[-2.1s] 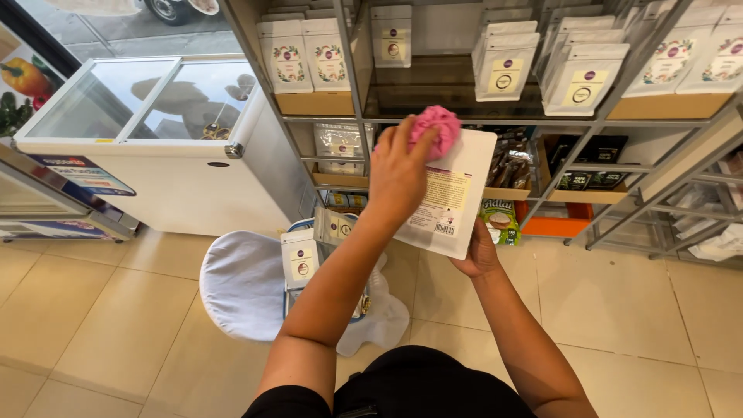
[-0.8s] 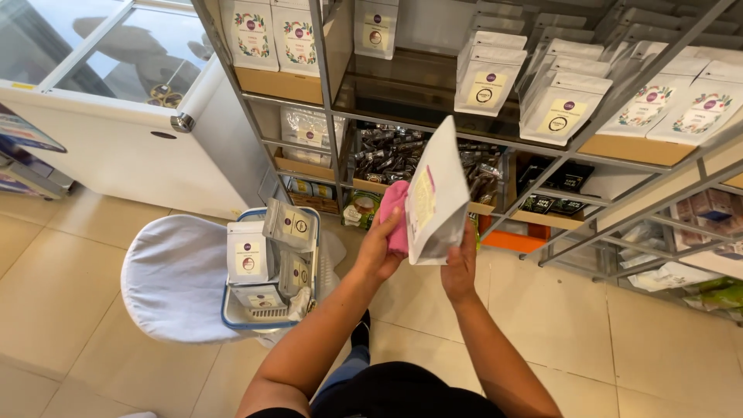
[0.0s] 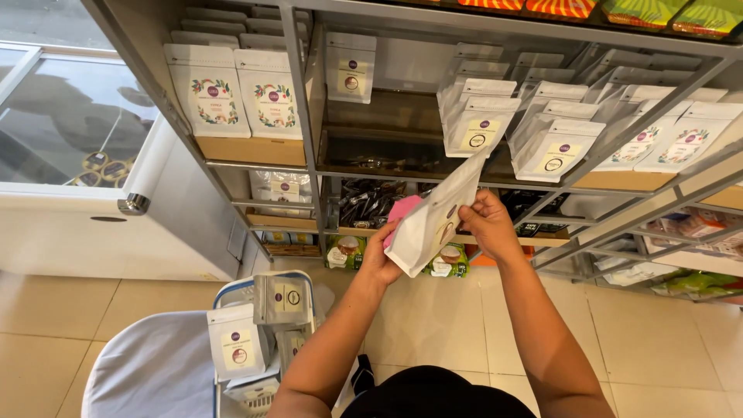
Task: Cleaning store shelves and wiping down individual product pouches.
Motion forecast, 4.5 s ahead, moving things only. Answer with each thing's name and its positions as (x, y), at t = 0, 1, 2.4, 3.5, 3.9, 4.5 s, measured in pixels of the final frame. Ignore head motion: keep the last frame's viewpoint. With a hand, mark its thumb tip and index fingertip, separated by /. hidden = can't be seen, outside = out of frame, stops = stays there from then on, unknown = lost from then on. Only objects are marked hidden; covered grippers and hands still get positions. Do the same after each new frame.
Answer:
pink cleaning cloth: (402, 212) (395, 208) (356, 126) (366, 308) (301, 350) (198, 378)
white pouch with brown circle label: (435, 217) (415, 150) (352, 85) (345, 92) stops
white pouch with brown circle label: (236, 343) (236, 343) (236, 343) (236, 343) (236, 343) (255, 319)
left hand: (397, 219)/(408, 220) (393, 197)/(377, 180) (353, 116)/(346, 114) (381, 319)/(363, 299) (304, 345)/(298, 337) (193, 371)/(191, 369)
right hand: (460, 206)/(467, 204) (430, 161)/(438, 166) (369, 106)/(378, 99) (381, 333)/(376, 302) (312, 369)/(311, 337) (279, 324)/(289, 310)

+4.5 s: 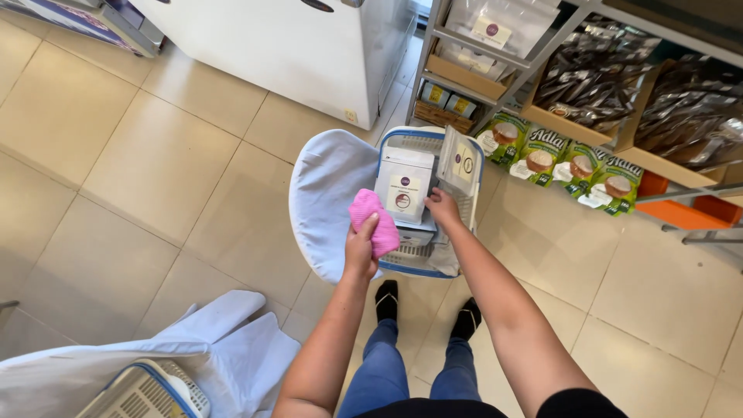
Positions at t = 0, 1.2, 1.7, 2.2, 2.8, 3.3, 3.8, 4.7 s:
pink cleaning cloth: (375, 222) (506, 221) (702, 299) outside outside (719, 307) outside (711, 273)
white pouch with brown circle label: (405, 186) (509, 169) (627, 223) (649, 246) outside outside outside outside
left hand: (374, 214)/(366, 211) (484, 246)/(509, 228) (650, 308)/(705, 305) (703, 236)/outside (691, 263)/outside (666, 308)/(714, 313) outside outside
right hand: (424, 199)/(434, 189) (528, 196)/(530, 198) (639, 260)/(649, 256) (670, 268)/(672, 267) outside outside outside outside

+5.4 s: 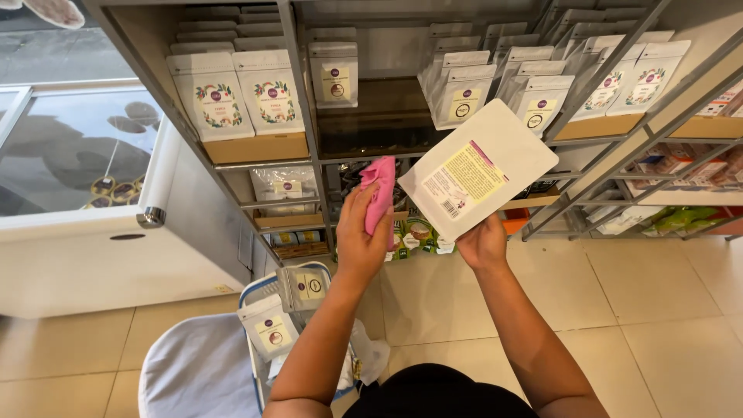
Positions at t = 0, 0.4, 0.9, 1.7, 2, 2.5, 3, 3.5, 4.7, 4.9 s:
pink cleaning cloth: (380, 193) (419, 185) (485, 136) (451, 181) (418, 216) (410, 213) (358, 169) (353, 201) (347, 153) (347, 145)
white pouch with brown circle label: (477, 171) (461, 181) (440, 183) (496, 151) (471, 145) (391, 146) (401, 134) (415, 148) (355, 114) (341, 103)
left hand: (391, 210)/(380, 183) (402, 201)/(419, 186) (469, 150)/(483, 137) (438, 204)/(455, 183) (401, 192)/(416, 194) (369, 181)/(398, 170) (376, 188)/(358, 172) (340, 189)/(342, 188) (338, 141)/(328, 140) (345, 131)/(335, 131)
right hand: (489, 201)/(468, 188) (476, 205)/(456, 198) (465, 194)/(450, 186) (502, 167)/(481, 173) (484, 157)/(463, 155) (483, 156)/(456, 131) (396, 183)/(412, 145) (437, 177)/(435, 165) (375, 121)/(371, 117) (367, 111)/(362, 106)

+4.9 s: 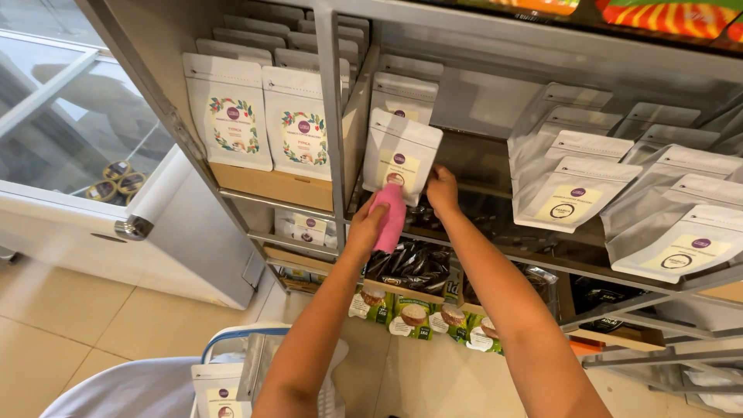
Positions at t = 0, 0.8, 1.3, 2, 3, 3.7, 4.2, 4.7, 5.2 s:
pink cleaning cloth: (389, 216) (404, 188) (374, 267) (311, 411) outside outside outside outside outside
white pouch with brown circle label: (399, 159) (399, 138) (392, 154) stops
white pouch with black circle label: (260, 366) (260, 366) (260, 366) (260, 366) (260, 366) (265, 353) (229, 377) outside outside
left hand: (390, 200)/(381, 192) (404, 172)/(390, 161) (382, 262)/(368, 249) (307, 406)/(294, 385) outside outside outside outside outside
right hand: (430, 173)/(427, 164) (435, 144)/(431, 151) (408, 241)/(411, 228) outside/(329, 404) outside (277, 358)/(284, 355) (294, 348)/(296, 343) outside outside

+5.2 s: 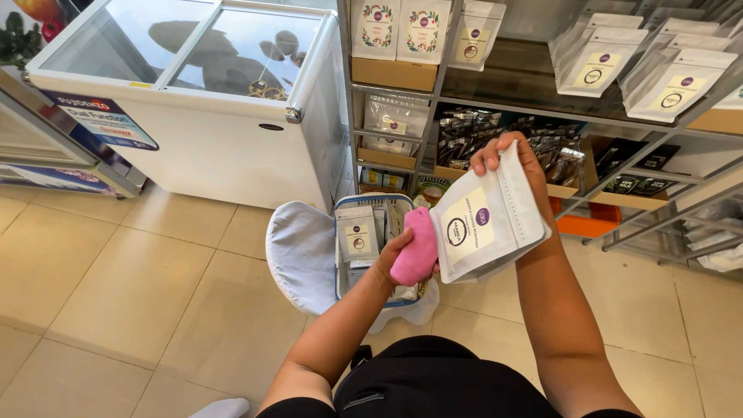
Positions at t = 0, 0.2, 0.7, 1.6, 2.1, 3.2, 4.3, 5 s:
pink cleaning cloth: (416, 247) (423, 244) (438, 239) (543, 227) (575, 190) (531, 160) (490, 115) (544, 155)
white pouch with black circle label: (488, 221) (490, 209) (502, 196) (521, 196) (529, 219) (544, 141) (569, 116) (600, 83)
left hand: (404, 226)/(435, 242) (412, 226)/(440, 235) (430, 224)/(452, 233) (520, 255)/(542, 224) (555, 211)/(571, 185) (513, 185)/(536, 169) (480, 113)/(495, 96) (543, 152)/(532, 130)
right hand: (513, 148)/(501, 148) (505, 142)/(486, 132) (522, 236)/(506, 216) (540, 231)/(534, 222) (549, 242)/(542, 233) (555, 175)/(551, 159) (575, 150)/(558, 145) (596, 128)/(613, 110)

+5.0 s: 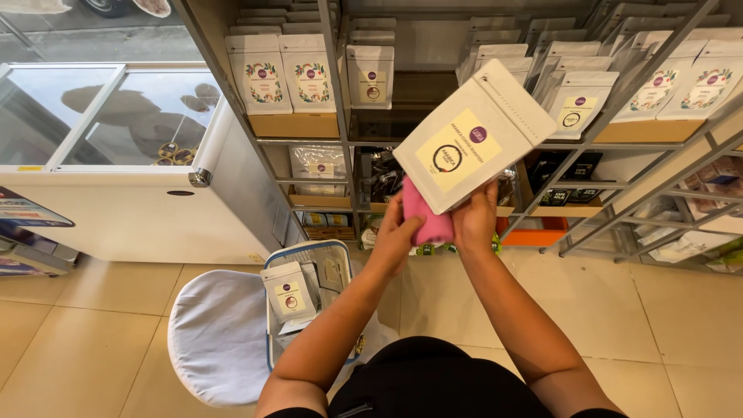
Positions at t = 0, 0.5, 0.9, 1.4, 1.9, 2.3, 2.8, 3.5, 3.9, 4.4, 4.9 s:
pink cleaning cloth: (425, 217) (389, 203) (404, 215) (413, 188) (430, 217) (465, 268) (456, 242) (409, 190) (397, 154) (377, 139) (385, 134)
white pouch with black circle label: (472, 137) (433, 155) (450, 187) (463, 193) (504, 192) (500, 209) (465, 179) (465, 146) (421, 110) (383, 101) (380, 104)
left hand: (421, 216)/(412, 190) (395, 195)/(394, 182) (405, 208)/(410, 198) (411, 203)/(417, 183) (422, 221)/(427, 200) (460, 225)/(467, 219) (440, 206)/(438, 199) (414, 180)/(403, 175) (402, 150)/(387, 142) (381, 136)/(366, 128) (387, 137)/(378, 123)
right hand: (475, 182)/(487, 164) (482, 197)/(455, 176) (469, 182)/(474, 161) (482, 190)/(486, 198) (524, 192)/(525, 201) (516, 195)/(517, 184) (492, 218)/(485, 194) (482, 164)/(480, 161) (440, 128)/(436, 125) (405, 107)/(399, 107) (404, 111)/(400, 108)

